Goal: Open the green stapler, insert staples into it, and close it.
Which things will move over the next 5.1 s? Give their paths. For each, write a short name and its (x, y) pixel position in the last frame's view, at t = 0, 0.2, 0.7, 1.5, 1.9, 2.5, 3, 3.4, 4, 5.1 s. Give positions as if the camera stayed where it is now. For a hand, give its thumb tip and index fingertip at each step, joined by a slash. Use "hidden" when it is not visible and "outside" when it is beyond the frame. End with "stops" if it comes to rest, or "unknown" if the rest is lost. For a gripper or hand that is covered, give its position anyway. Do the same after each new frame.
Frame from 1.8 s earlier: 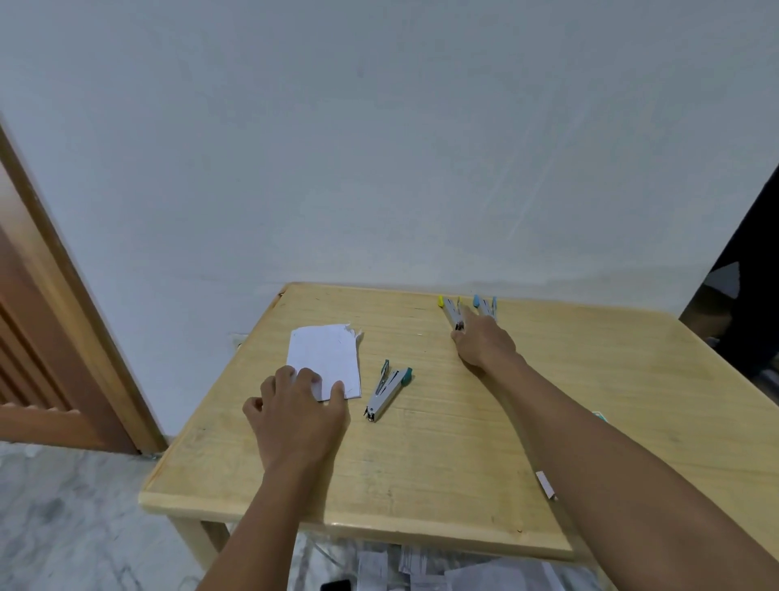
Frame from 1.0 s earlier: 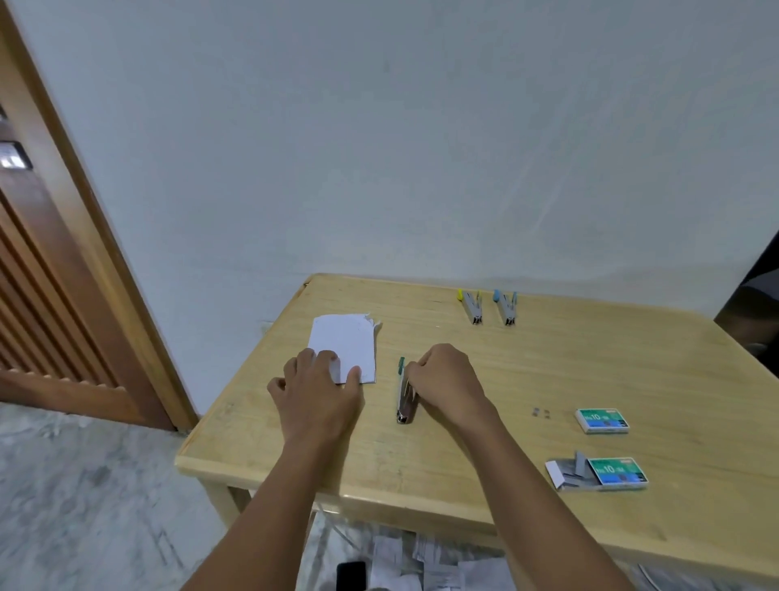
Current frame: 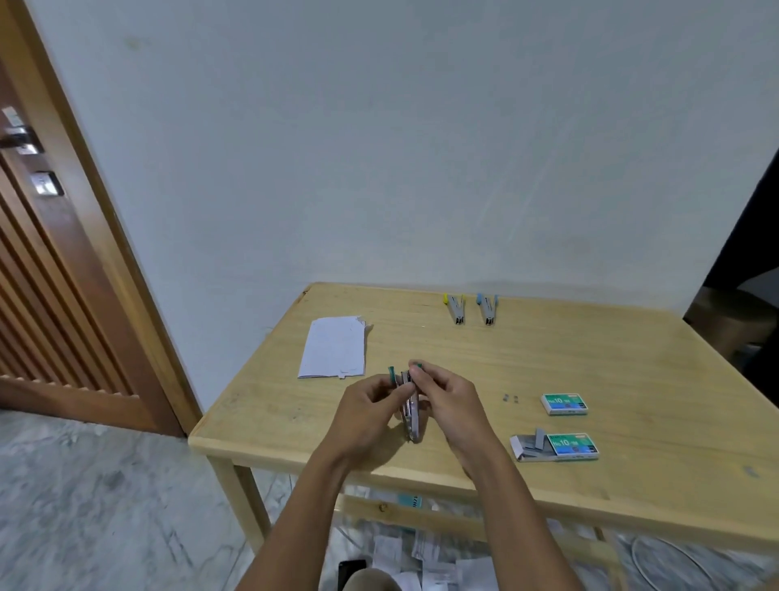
green stapler: (409, 406) (405, 410) (394, 402) (383, 438) (384, 438) (383, 437) (386, 436) (386, 437) (387, 437) (424, 408)
left hand: (411, 389)/(415, 397) (409, 392)/(415, 398) (369, 365)/(385, 371) (381, 365)/(397, 389) (385, 363)/(398, 403) (377, 364)/(395, 388) (386, 360)/(416, 389) (386, 362)/(417, 392) (387, 361)/(406, 393) (468, 373)/(445, 382)
right hand: (410, 369)/(406, 361) (413, 376)/(412, 367) (442, 379)/(443, 374) (399, 391)/(390, 368) (390, 386)/(383, 378) (384, 430)/(390, 431) (380, 381)/(383, 358) (387, 379)/(381, 367) (391, 393)/(379, 397) (452, 392)/(444, 376)

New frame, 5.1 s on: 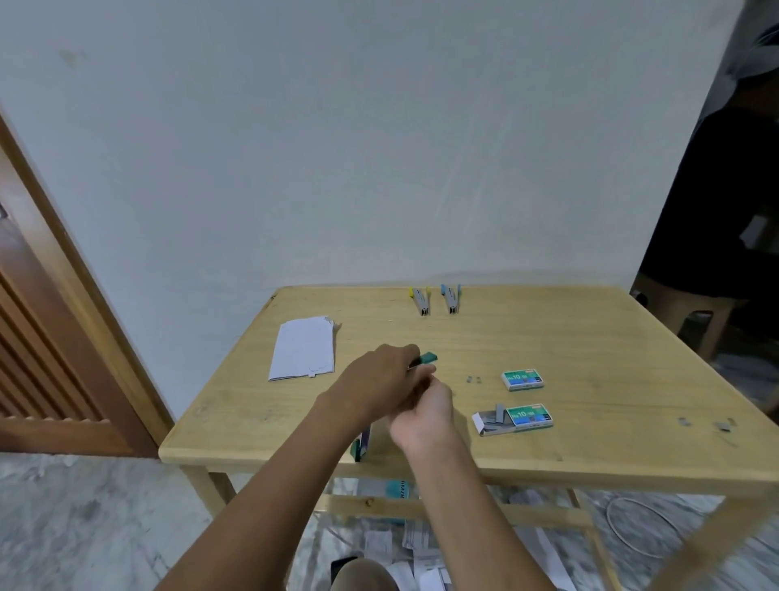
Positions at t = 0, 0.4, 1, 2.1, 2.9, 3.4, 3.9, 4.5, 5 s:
green stapler: (389, 396) (385, 398) (385, 412) stops
strip of staples: (499, 412) (499, 412) hidden hidden (432, 380) (387, 377) (388, 372) (387, 373) hidden
left hand: (428, 358)/(408, 370) (424, 361)/(404, 374) (389, 345)/(402, 369) stops
right hand: (416, 378)/(405, 364) (415, 383)/(405, 365) (480, 339)/(460, 340) (492, 409)/(492, 401) (438, 370)/(434, 377) (391, 369)/(389, 375) (392, 362)/(392, 367) (386, 373)/(382, 372) (393, 390)/(383, 393)

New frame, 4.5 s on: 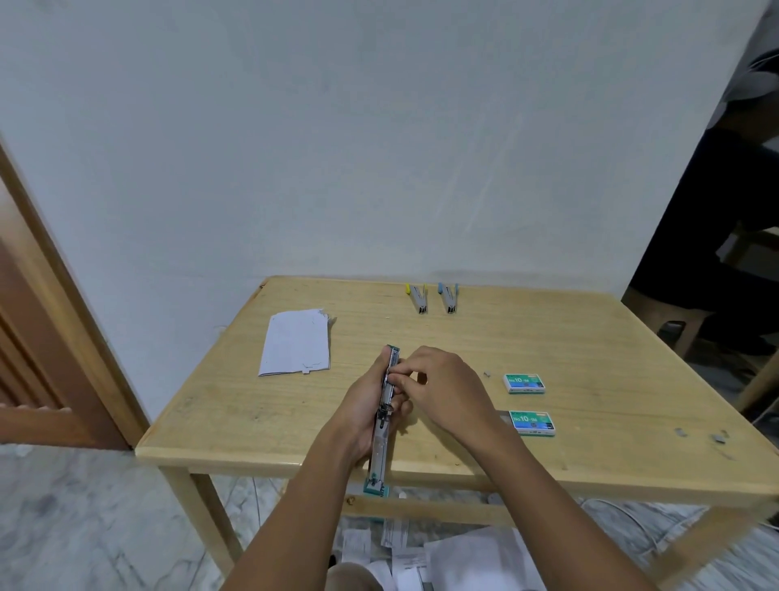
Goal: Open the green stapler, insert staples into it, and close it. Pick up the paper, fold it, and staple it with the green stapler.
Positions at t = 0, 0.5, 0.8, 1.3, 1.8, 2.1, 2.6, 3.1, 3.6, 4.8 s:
green stapler: (383, 418) (383, 417) (384, 416) (384, 417) (384, 416) (385, 417) (382, 418) (403, 387) (402, 382) hidden
left hand: (393, 347)/(407, 379) (392, 346)/(412, 371) (385, 350)/(403, 376) (384, 350)/(406, 374) (381, 350)/(396, 386) (385, 349)/(407, 376) (375, 355)/(393, 373) (406, 352)/(421, 372) (395, 345)/(428, 372) (306, 354)/(257, 348)
right hand: (390, 373)/(384, 372) (400, 392)/(386, 394) (401, 378)/(387, 365) (392, 384)/(388, 371) (394, 375)/(387, 371) (387, 376)/(382, 381) (372, 489)/(374, 434) (427, 374)/(422, 369) (415, 341)/(401, 358) (421, 317)/(416, 339)

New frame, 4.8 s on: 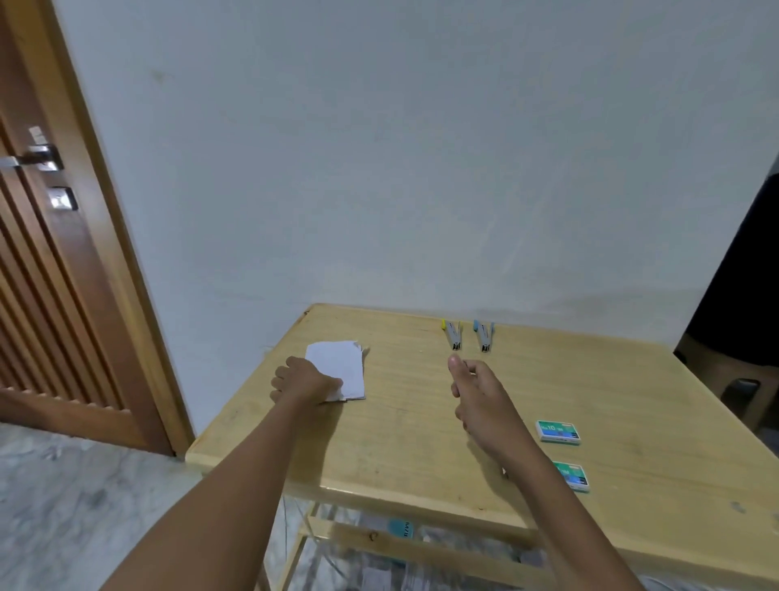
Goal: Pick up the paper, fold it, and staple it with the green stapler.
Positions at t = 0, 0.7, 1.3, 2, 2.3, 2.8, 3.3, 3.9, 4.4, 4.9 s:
green stapler: hidden (469, 376) (473, 367) (491, 365) (493, 372) (496, 384) (468, 405) (472, 413) (487, 410) (472, 415)
white paper: (335, 370) (335, 370) (339, 369) (341, 361) (392, 355) (436, 376) (430, 371) (418, 361) (430, 361) (423, 354)
left hand: (341, 380)/(298, 370) (338, 389)/(303, 378) (341, 386)/(310, 372) (334, 363)/(321, 367) (369, 347)/(380, 348) (394, 383)/(412, 370) (391, 327)/(389, 341) (406, 350)/(413, 336) (430, 370)/(435, 374) (430, 376)/(434, 391)
right hand: (451, 355)/(446, 376) (450, 361)/(447, 382) (460, 356)/(455, 375) (482, 355)/(472, 371) (458, 356)/(460, 368) (459, 358)/(485, 382) (431, 381)/(454, 410) (429, 386)/(442, 391) (449, 381)/(457, 403) (435, 407)/(445, 395)

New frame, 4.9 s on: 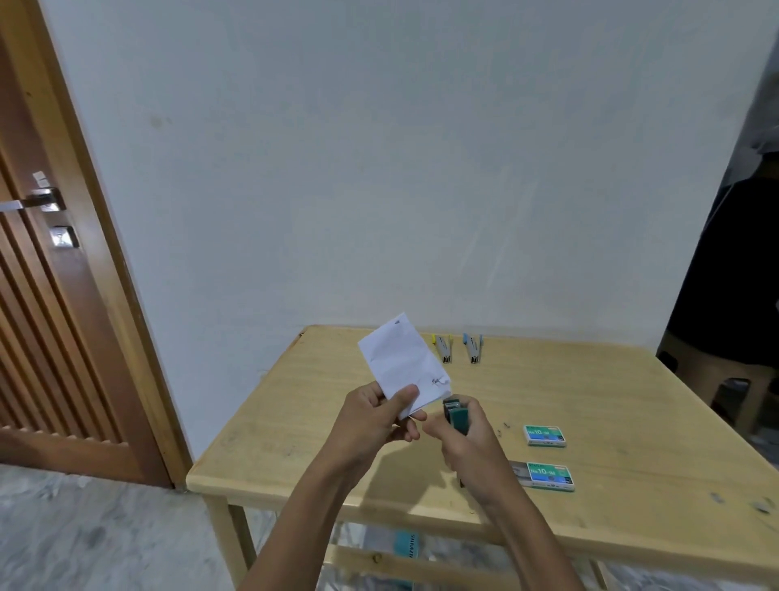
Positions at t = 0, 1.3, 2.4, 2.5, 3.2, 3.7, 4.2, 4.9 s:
green stapler: (456, 422) (441, 433) (440, 430) (446, 426) (424, 384) (412, 369) (410, 350) (409, 349)
white paper: (404, 364) (408, 371) (401, 364) (386, 356) (349, 382) (348, 381) (347, 379) (356, 363)
left hand: (416, 387)/(421, 400) (418, 396)/(422, 409) (397, 389)/(406, 407) (382, 381)/(390, 397) (335, 394)/(343, 396) (347, 393)/(343, 392) (358, 392)/(344, 393) (362, 374)/(350, 370)
right hand: (422, 416)/(431, 404) (429, 385)/(408, 401) (435, 379)/(415, 402) (444, 382)/(427, 414) (421, 380)/(435, 390) (416, 380)/(424, 366) (411, 361)/(411, 366) (418, 357)/(417, 349)

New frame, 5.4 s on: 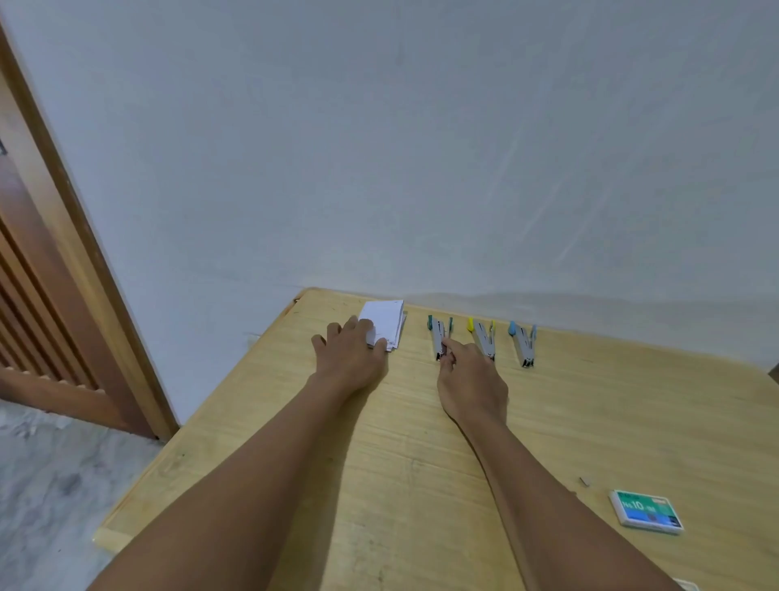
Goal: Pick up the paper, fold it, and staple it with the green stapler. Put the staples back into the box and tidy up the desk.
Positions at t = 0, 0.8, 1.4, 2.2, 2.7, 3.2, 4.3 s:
green and blue staple box: (646, 512) (646, 512) (646, 512) (646, 512) (646, 512) (646, 512) outside
left hand: (381, 338)/(370, 326) (479, 486)/(464, 456) (596, 576)/(587, 540) outside/(624, 561) outside/(624, 554) (616, 516)/(592, 464) (591, 545)/(602, 520)
right hand: (454, 351)/(447, 335) (615, 498)/(599, 484) outside/(663, 566) outside/(661, 562) outside/(660, 563) outside/(677, 554) outside/(670, 547)

